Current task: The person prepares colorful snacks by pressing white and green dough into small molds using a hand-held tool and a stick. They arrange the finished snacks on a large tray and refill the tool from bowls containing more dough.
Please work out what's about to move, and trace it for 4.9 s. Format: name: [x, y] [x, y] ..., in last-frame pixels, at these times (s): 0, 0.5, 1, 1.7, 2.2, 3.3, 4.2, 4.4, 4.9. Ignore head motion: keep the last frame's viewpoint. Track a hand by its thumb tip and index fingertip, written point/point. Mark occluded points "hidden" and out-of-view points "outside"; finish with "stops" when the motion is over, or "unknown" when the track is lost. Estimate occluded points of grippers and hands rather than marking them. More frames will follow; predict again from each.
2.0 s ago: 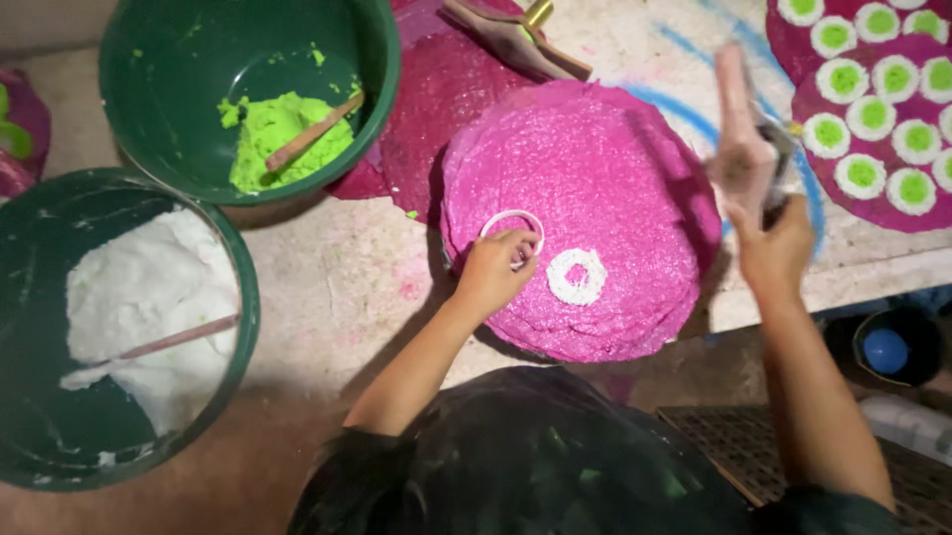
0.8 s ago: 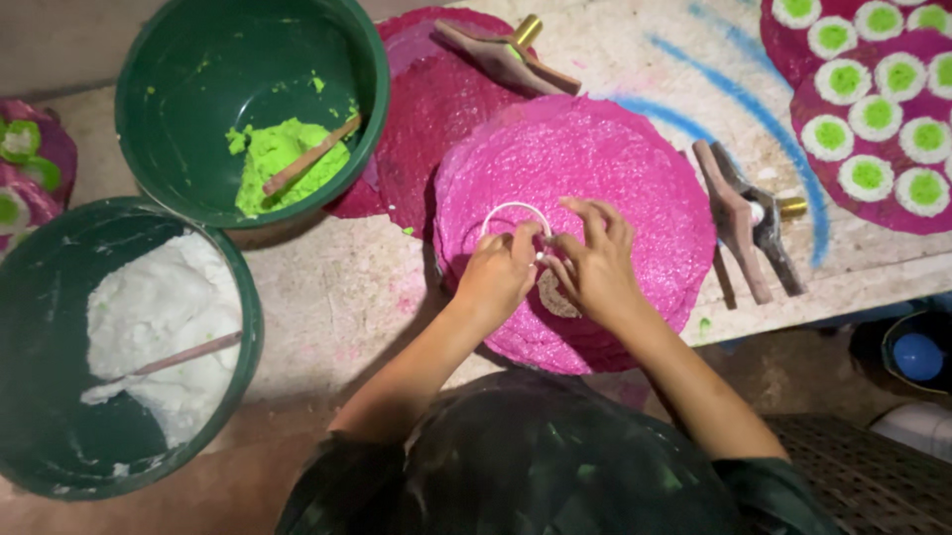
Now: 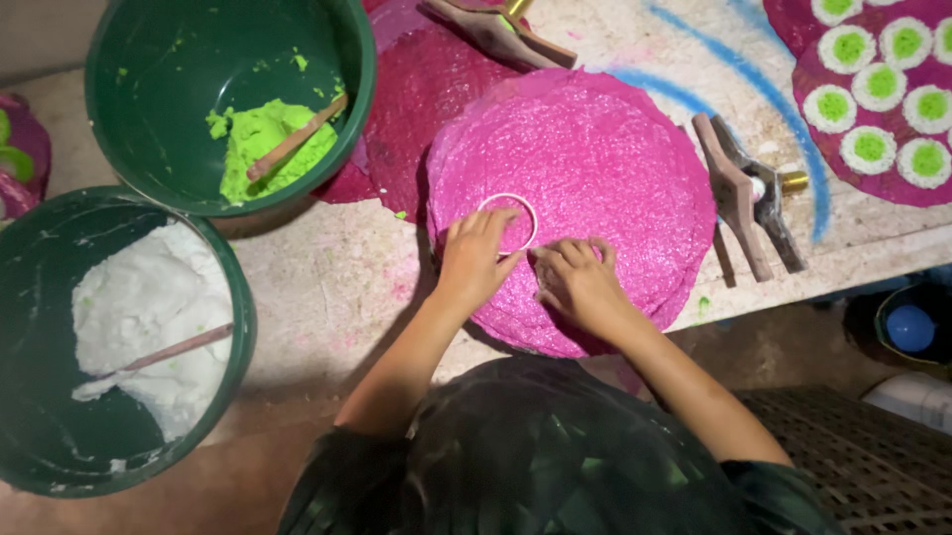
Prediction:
wooden dough press with brass nozzle: [753, 190] [753, 190] [753, 190] [753, 190] [753, 190] [802, 125] [495, 206] [518, 203] [487, 196]
thin white ring mold: [507, 224] [505, 221] [515, 223] [312, 340] [314, 301] [495, 231] [488, 233] stops
white dough ring: [574, 269] [586, 263] [615, 237] hidden hidden hidden hidden hidden hidden
left hand: [521, 254]/[515, 214] [496, 268]/[494, 236] [492, 257]/[493, 247] [309, 351]/[311, 345] [308, 342]/[312, 333] [485, 212]/[476, 180] [336, 165]/[365, 172] [372, 165]/[395, 171] [336, 150]/[367, 160]
right hand: [541, 291]/[538, 255] [586, 274]/[580, 244] [619, 246]/[609, 219] [155, 371]/[84, 355] [358, 274]/[342, 275] [765, 211]/[780, 199] [521, 203]/[552, 238] [538, 198]/[571, 218] [510, 201]/[537, 224]

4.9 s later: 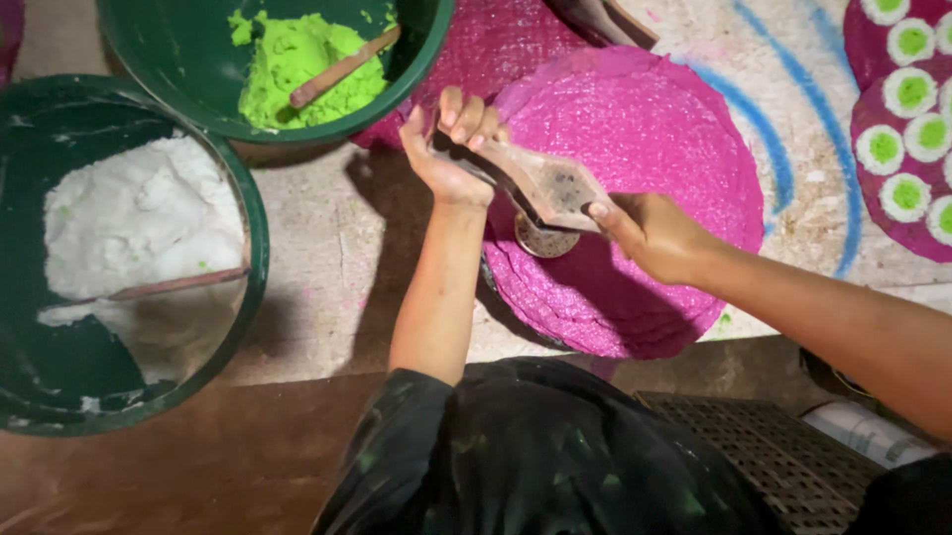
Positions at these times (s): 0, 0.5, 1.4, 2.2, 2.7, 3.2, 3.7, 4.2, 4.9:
wooden dough press with brass nozzle: [547, 190] [687, 180] [799, 238] [740, 228] [590, 195] [568, 194] [549, 185] [624, 137] [743, 214]
thin white ring mold: [546, 229] [546, 229] [563, 157] [555, 204] [551, 220] [551, 220] [551, 220] [551, 220] [540, 218]
left hand: [415, 111]/[446, 129] [561, 192]/[554, 151] [548, 170]/[527, 96] [544, 249]/[549, 239] [480, 97]/[507, 112] [469, 120]/[482, 142] [451, 103]/[464, 128] [525, 102]/[535, 99] [533, 259]/[537, 179]
right hand: [595, 204]/[603, 230] [757, 200]/[746, 253] [845, 306]/[761, 287] [785, 284]/[705, 282] [646, 205]/[651, 251] [619, 196]/[641, 235] [597, 196]/[602, 217] [679, 162]/[681, 188] [778, 276]/[717, 280]

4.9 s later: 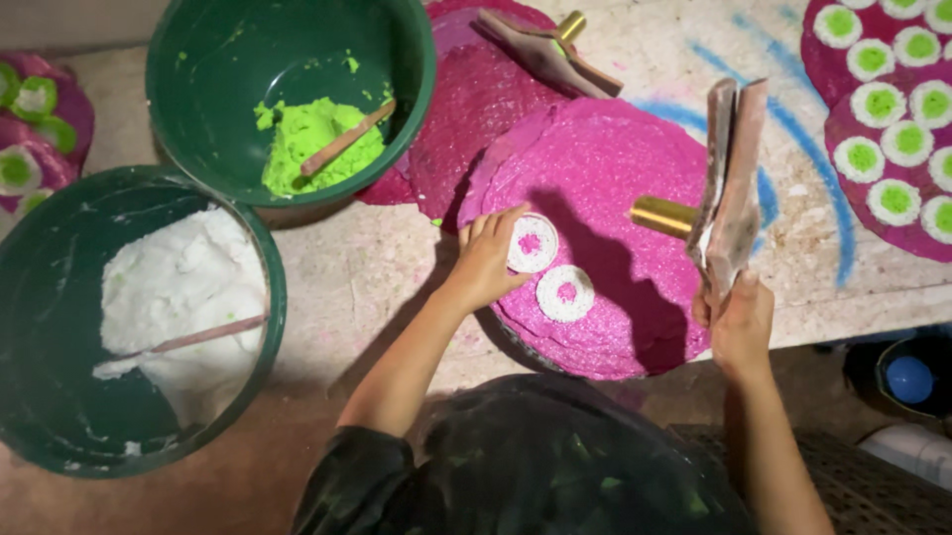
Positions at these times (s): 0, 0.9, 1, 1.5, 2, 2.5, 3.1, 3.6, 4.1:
wooden dough press with brass nozzle: [720, 223] [649, 420] [620, 457] [382, 334] [379, 301] [337, 318] [283, 342] [221, 371] [156, 437]
thin white ring mold: [528, 242] [556, 176] stops
white dough ring: [530, 242] [530, 242] [530, 242] [530, 242] [530, 242] [530, 242] [493, 255] [505, 244] [177, 412]
left hand: [528, 282]/[524, 207] [660, 472]/[667, 474] [609, 441]/[617, 435] [379, 366]/[411, 357] [389, 353]/[393, 337] [340, 368]/[344, 347] [307, 389]/[302, 368] [272, 390]/[253, 387] [176, 427]/[111, 414]
right hand: [756, 277]/[705, 288] [702, 414]/[714, 359] [706, 481]/[696, 422] [626, 306]/[634, 290] [466, 286]/[415, 304] [419, 346]/[326, 349] [485, 266]/[494, 248] [497, 255]/[498, 235] [204, 434]/[104, 461]

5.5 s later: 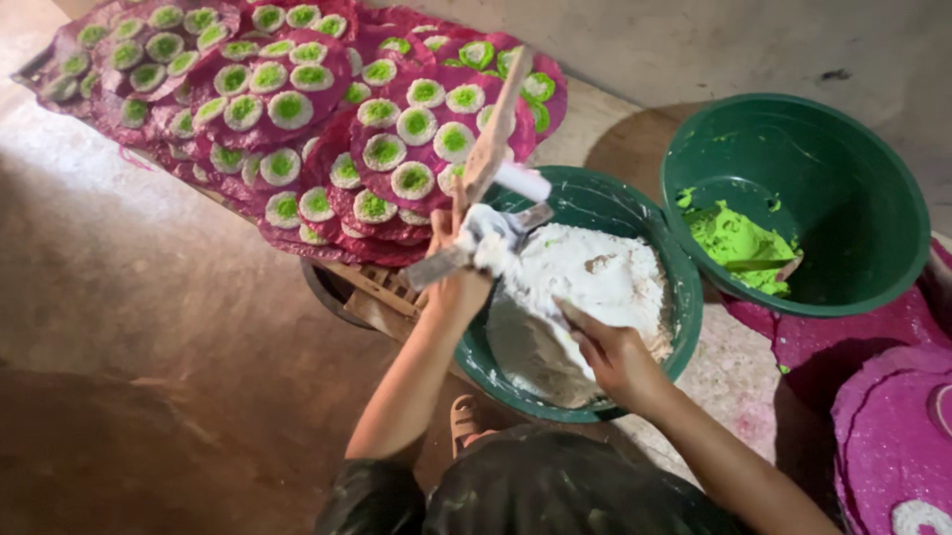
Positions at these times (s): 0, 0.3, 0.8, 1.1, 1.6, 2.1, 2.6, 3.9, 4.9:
wooden dough press with brass nozzle: [488, 226] [513, 237] [537, 263] [486, 247] [493, 233] [526, 254] [460, 249] [513, 277] [506, 282]
wooden spatula with white dough: [565, 309] [590, 298] [622, 278] [613, 282] [592, 277] [618, 277] [585, 299] [678, 264] [655, 285]
left hand: [502, 240]/[496, 207] [512, 246]/[480, 181] [524, 266]/[537, 217] [499, 260]/[470, 198] [502, 253]/[499, 213] [508, 253]/[516, 199] [487, 254]/[461, 214] [526, 281]/[526, 242] [502, 282]/[518, 249]
right hand: [576, 329]/[560, 289] [600, 310]/[592, 277] [625, 300]/[596, 273] [651, 308]/[623, 274] [607, 308]/[597, 283] [631, 305]/[610, 276] [539, 309]/[540, 300] [667, 284]/[640, 271] [563, 309]/[560, 296]

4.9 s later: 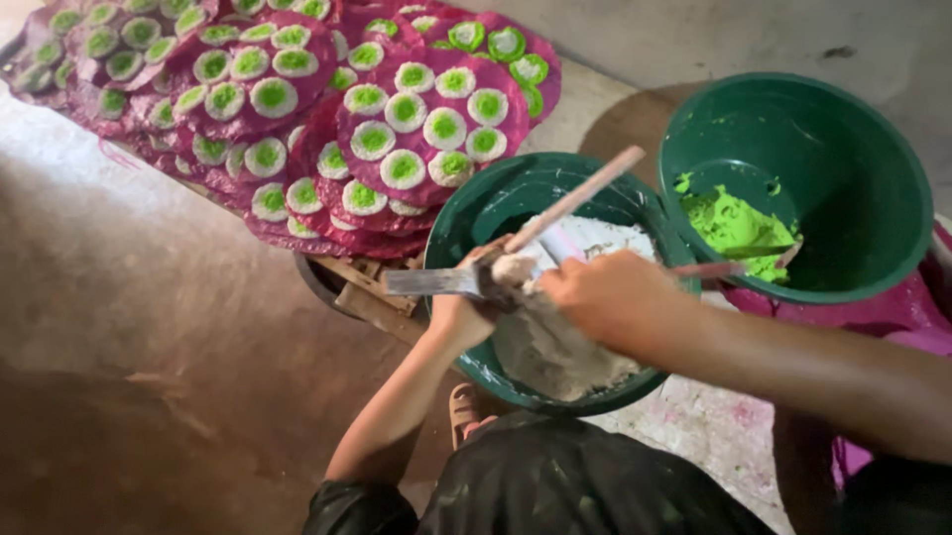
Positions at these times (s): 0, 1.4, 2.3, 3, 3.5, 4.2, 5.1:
wooden dough press with brass nozzle: [503, 270] [465, 227] [499, 197] [857, 525] outside outside outside
wooden spatula with white dough: [654, 273] [568, 227] [550, 349] [531, 344] stops
left hand: [498, 271]/[514, 238] [476, 227]/[455, 188] [514, 240]/[507, 209] [797, 493]/[821, 483] outside outside outside
right hand: [560, 298]/[556, 285] [592, 264]/[572, 228] [599, 358]/[582, 309] outside outside outside outside

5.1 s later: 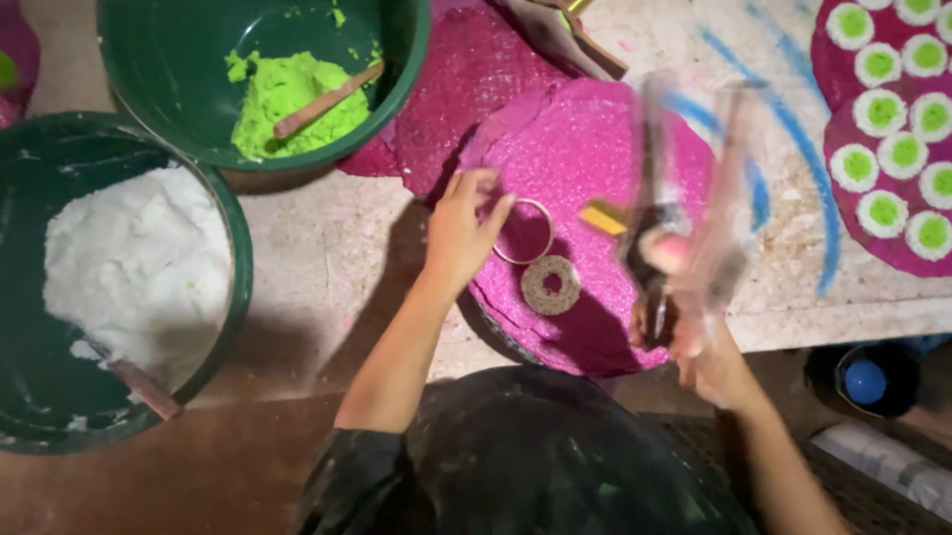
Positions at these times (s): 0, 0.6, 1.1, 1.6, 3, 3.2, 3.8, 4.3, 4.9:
wooden dough press with brass nozzle: [677, 253] [560, 199] [554, 206] [524, 197] [798, 281] [788, 281] [745, 269] [685, 257] [539, 223]
thin white ring mold: [521, 230] [513, 205] [513, 205] [513, 205] [513, 205] [513, 205] [525, 245] stops
round tray stacked with pink mats: [586, 226] [586, 226] [586, 226] [586, 226] [593, 236] [589, 237] [608, 226] stops
left hand: [516, 197]/[499, 174] [413, 136]/[441, 122] [438, 144]/[454, 141] [387, 123]/[420, 125] [476, 181]/[475, 153] [461, 235]/[451, 206] [501, 235]/[494, 218] [536, 212]/[523, 181] [404, 149]/[435, 166]
right hand: [703, 339]/[657, 298] [619, 208]/[625, 265] [599, 215]/[626, 267] [572, 216]/[578, 249] [847, 358]/[755, 308] [831, 356]/[748, 304] [796, 337]/[709, 298] [739, 309]/[665, 295] [581, 237]/[586, 249]

